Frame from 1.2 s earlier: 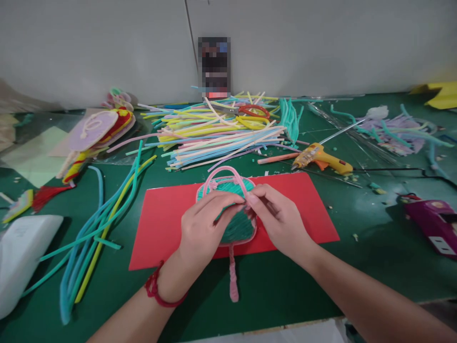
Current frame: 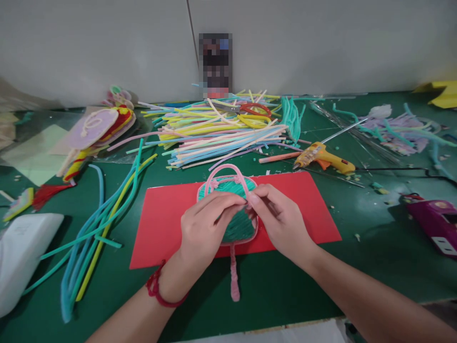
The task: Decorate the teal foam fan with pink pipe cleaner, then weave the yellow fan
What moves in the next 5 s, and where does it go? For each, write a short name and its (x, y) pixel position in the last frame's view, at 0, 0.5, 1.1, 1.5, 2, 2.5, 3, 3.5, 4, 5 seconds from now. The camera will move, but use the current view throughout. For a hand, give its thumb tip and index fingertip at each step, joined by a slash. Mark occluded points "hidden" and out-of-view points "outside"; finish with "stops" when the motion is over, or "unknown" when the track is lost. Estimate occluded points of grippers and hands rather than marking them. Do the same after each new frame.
long pink pipe cleaner: (228, 166) (228, 165) (228, 165) (228, 165) (228, 165) (228, 166) (227, 167) (224, 171) (223, 174) (222, 176)
left hand: (238, 201)/(245, 205) (240, 201)/(247, 204) (242, 201)/(246, 203) (241, 200)/(247, 204) (239, 200)/(246, 206) (239, 202)/(245, 206) (240, 202)/(246, 208) (240, 201)/(239, 213) (242, 199)/(239, 213) (240, 198)/(243, 207)

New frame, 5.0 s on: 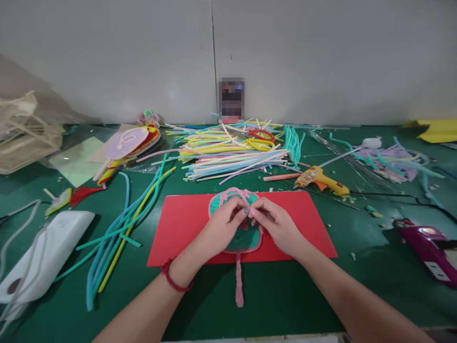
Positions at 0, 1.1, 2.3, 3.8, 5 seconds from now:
long pink pipe cleaner: (233, 190) (233, 189) (250, 239) (251, 226) (250, 251)
left hand: (248, 209)/(250, 217) (236, 205)/(238, 202) (239, 201)/(242, 202) (234, 195)/(229, 192) (243, 207)/(245, 218)
right hand: (250, 209)/(251, 217) (251, 209)/(253, 216) (251, 205)/(252, 207) (290, 183)/(274, 191) (249, 206)/(251, 212)

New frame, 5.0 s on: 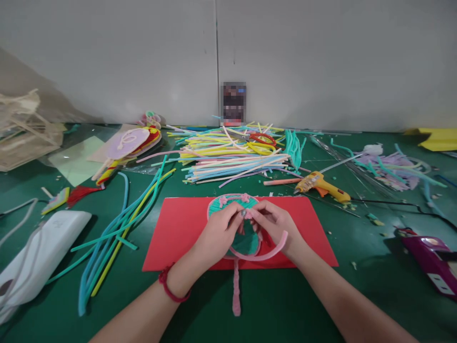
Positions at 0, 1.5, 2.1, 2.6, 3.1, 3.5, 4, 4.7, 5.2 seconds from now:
long pink pipe cleaner: (248, 257) (242, 264) (240, 267) (239, 270) (243, 257) (244, 261) (249, 258) (251, 265) (252, 269)
left hand: (243, 212)/(244, 223) (250, 221)/(250, 226) (249, 223)/(247, 231) (249, 226)/(247, 233) (248, 215)/(242, 223) (247, 215)/(245, 226) (243, 213)/(242, 227) (246, 214)/(241, 230) (247, 216)/(242, 232)
right hand: (249, 210)/(251, 216) (251, 217)/(252, 226) (249, 220)/(252, 231) (249, 219)/(256, 235) (251, 212)/(248, 226) (251, 213)/(251, 224) (247, 215)/(246, 220) stops

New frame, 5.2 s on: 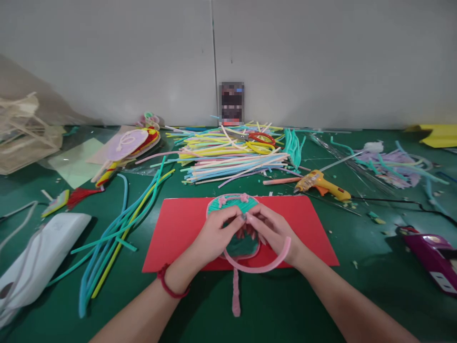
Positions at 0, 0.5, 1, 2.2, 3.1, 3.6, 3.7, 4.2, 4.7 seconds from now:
long pink pipe cleaner: (251, 270) (252, 267) (252, 264) (250, 266) (251, 258) (253, 257) (253, 260) (256, 259) (258, 264)
right hand: (246, 216)/(247, 223) (250, 212)/(248, 225) (249, 214)/(249, 223) (246, 218)/(248, 227) (248, 212)/(250, 220) (250, 213)/(249, 219) (250, 213)/(250, 220) (257, 208)/(255, 220) (252, 215)/(249, 223)

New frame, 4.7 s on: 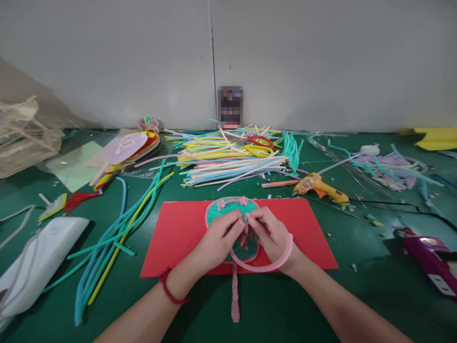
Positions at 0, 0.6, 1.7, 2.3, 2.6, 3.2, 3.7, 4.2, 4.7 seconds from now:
long pink pipe cleaner: (257, 269) (255, 258) (252, 257) (257, 263) (258, 266) (259, 267) (258, 268) (256, 276) (258, 272)
right hand: (251, 218)/(248, 227) (295, 192)/(293, 192) (262, 198)/(262, 207) (249, 217)/(247, 227) (250, 217)/(248, 226) (251, 216)/(250, 229) (251, 217)/(251, 229) stops

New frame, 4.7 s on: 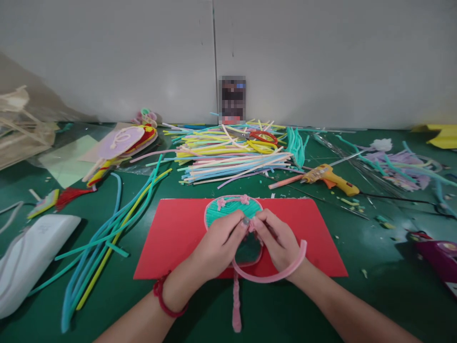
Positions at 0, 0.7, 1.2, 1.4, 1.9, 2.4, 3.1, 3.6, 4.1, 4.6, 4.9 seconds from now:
long pink pipe cleaner: (261, 279) (263, 279) (260, 297) (259, 294) (259, 267) (243, 256) (246, 265) (246, 265) (242, 283) (241, 186) (236, 192)
left hand: (246, 219)/(242, 237) (252, 223)/(245, 244) (256, 229)/(247, 249) (255, 229)/(247, 249) (244, 213)/(248, 235) (238, 208)/(239, 221) (246, 219)/(250, 224) (248, 218)/(251, 227) (254, 234)/(258, 241) (238, 203)/(244, 203) (241, 219)/(239, 223)
right hand: (254, 219)/(255, 233) (255, 217)/(259, 233) (253, 225)/(259, 242) (255, 224)/(260, 242) (263, 210)/(262, 225) (261, 207)/(259, 221) (259, 211)/(256, 231) (252, 216)/(256, 231) (258, 233)/(266, 245) (275, 196)/(272, 205) (277, 206)/(277, 218)

